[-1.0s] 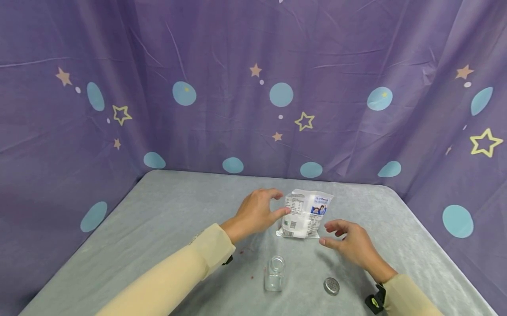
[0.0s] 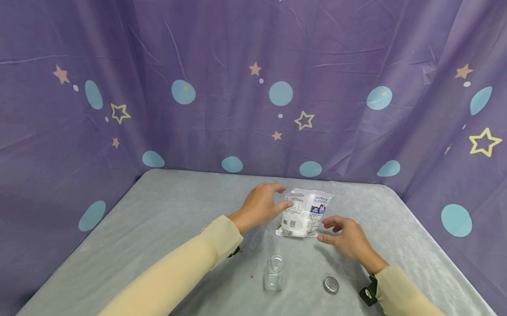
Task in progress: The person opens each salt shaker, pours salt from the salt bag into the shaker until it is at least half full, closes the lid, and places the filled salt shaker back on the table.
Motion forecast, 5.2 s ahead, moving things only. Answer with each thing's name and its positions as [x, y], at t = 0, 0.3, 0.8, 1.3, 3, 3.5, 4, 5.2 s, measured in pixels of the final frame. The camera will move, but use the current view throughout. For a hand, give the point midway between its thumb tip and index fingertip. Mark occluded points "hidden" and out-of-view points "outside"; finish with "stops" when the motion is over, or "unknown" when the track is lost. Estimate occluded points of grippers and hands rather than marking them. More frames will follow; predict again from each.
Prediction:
white printed salt bag: [303, 213] [303, 213] [303, 213] [303, 213] [307, 220] [308, 220] [310, 220] [313, 226]
left hand: [285, 197] [287, 195] [291, 195] [292, 195] [295, 202] [293, 203] [289, 206] [286, 220]

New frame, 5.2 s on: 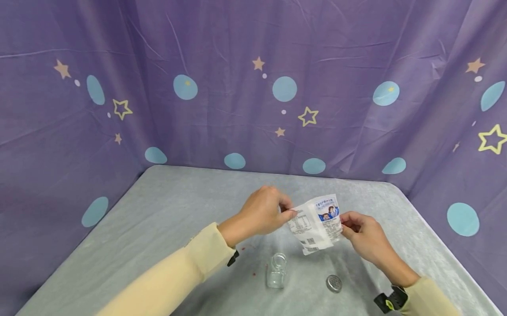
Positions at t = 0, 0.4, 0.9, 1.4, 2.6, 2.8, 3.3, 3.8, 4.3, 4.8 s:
white printed salt bag: [316, 224] [318, 227] [319, 231] [319, 234] [319, 238] [318, 240] [316, 241] [314, 241] stops
left hand: [289, 217] [289, 222] [288, 230] [286, 236] [280, 248] [279, 249] [274, 252] stops

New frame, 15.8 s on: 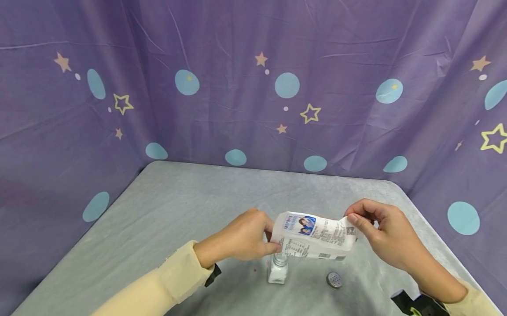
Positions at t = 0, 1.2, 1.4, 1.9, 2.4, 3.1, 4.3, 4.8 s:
white printed salt bag: [314, 236] [319, 241] [319, 242] [319, 243] [316, 241] [308, 233] [297, 229] [301, 235]
left hand: [274, 250] [281, 244] [283, 242] [288, 239] [289, 228] [287, 217] [284, 210] [290, 218]
right hand: [341, 219] [339, 233] [338, 236] [339, 241] [335, 242] [319, 239] [307, 237] unknown

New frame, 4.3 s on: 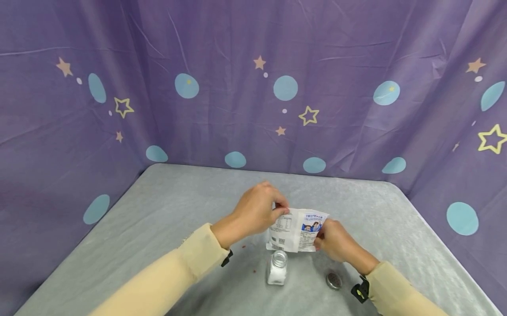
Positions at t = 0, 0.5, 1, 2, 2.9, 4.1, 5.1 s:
left hand: [283, 211] [289, 219] [292, 219] [291, 209] [279, 208] [266, 228] [262, 240]

